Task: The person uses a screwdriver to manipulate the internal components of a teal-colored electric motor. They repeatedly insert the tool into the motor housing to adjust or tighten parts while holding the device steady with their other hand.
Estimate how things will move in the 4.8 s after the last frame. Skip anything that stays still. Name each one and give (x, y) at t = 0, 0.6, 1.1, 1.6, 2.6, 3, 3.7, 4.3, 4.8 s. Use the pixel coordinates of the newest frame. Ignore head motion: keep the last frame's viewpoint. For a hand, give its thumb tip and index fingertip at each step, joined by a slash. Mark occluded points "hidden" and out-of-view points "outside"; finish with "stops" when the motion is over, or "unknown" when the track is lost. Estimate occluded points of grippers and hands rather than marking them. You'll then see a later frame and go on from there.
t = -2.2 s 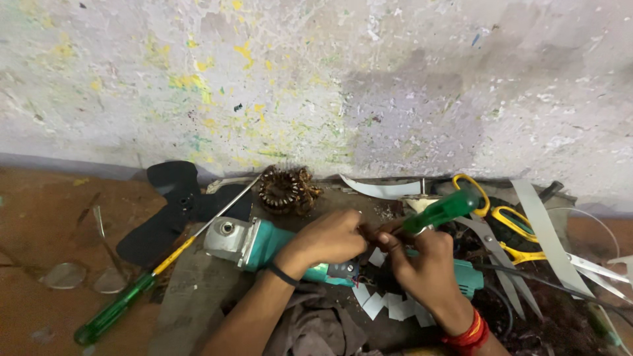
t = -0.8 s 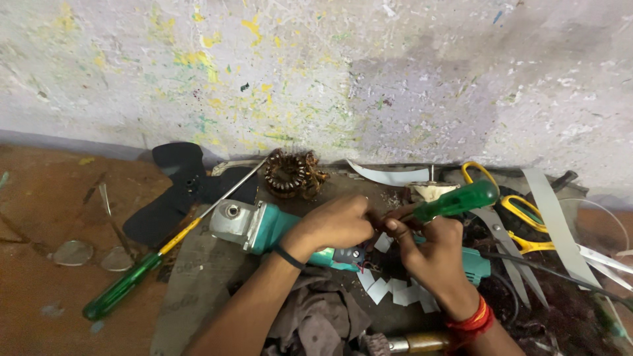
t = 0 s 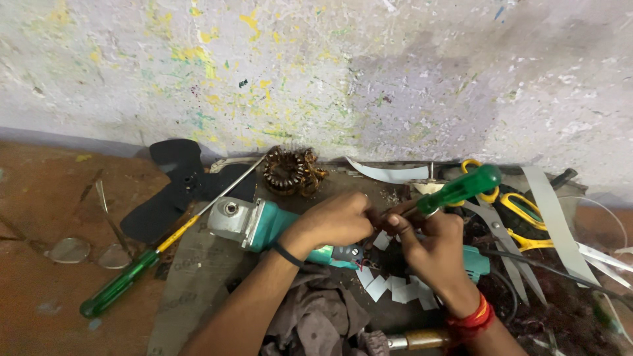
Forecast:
green-handled screwdriver with bare shaft: (438, 200) (437, 197) (443, 196) (450, 187) (426, 191) (422, 191) (417, 189) (420, 190) (425, 191)
left hand: (363, 225)/(362, 225) (363, 225)/(369, 224) (361, 223)/(362, 225) (368, 233)/(371, 229) (370, 265)/(378, 258) (369, 265)/(374, 259) (371, 264)/(380, 257) (368, 261)/(374, 252) (369, 263)/(381, 255)
right hand: (393, 215)/(391, 213) (392, 217)/(392, 214) (396, 215)/(397, 212) (401, 212)/(398, 212) (392, 229)/(395, 234) stops

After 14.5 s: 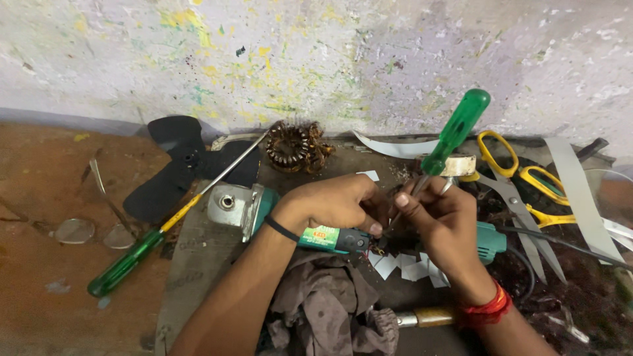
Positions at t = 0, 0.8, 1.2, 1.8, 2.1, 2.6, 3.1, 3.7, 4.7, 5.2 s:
green-handled screwdriver with bare shaft: (436, 160) (437, 159) (436, 160) (430, 161) (469, 156) (481, 153) (472, 152) (477, 151) (504, 170) (497, 170)
teal angle grinder motor body: (283, 220) (280, 219) (281, 220) (279, 219) (282, 222) (281, 215) (290, 191) stops
left hand: (378, 235)/(384, 229) (376, 236)/(386, 229) (376, 235)/(384, 227) (379, 236)/(388, 228) (378, 248)/(391, 232) (366, 250)/(385, 206) (374, 210)/(379, 195) (382, 197)/(386, 191) (373, 179)/(386, 189) (378, 180)/(394, 173)
right hand: (400, 197)/(403, 198) (400, 197)/(402, 198) (400, 198)/(402, 197) (398, 200)/(400, 203) (426, 182)/(424, 178) (436, 176)/(433, 177) (431, 180)/(430, 181) (436, 176)/(433, 175) (428, 179)/(445, 172) (420, 182)/(427, 172)

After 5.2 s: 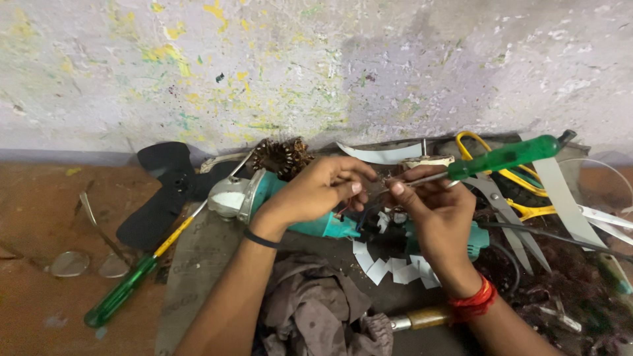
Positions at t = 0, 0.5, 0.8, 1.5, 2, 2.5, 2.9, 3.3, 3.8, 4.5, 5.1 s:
green-handled screwdriver with bare shaft: (465, 169) (449, 226) (451, 219) (455, 210) (455, 218) (472, 189) (472, 179) (465, 175) stops
left hand: (359, 188)/(373, 181) (357, 187)/(375, 178) (358, 187)/(372, 184) (357, 187)/(373, 182) (360, 187)/(372, 173) (360, 191)/(368, 174) (366, 190)/(369, 192) (367, 196)/(369, 198) stops
right hand: (397, 186)/(402, 176) (382, 202)/(391, 197) (385, 199)/(394, 198) (389, 195)/(402, 194) (395, 192)/(404, 185) (404, 182)/(408, 175) (404, 181)/(399, 180) (401, 181)/(398, 180) (400, 183)/(399, 184) stops

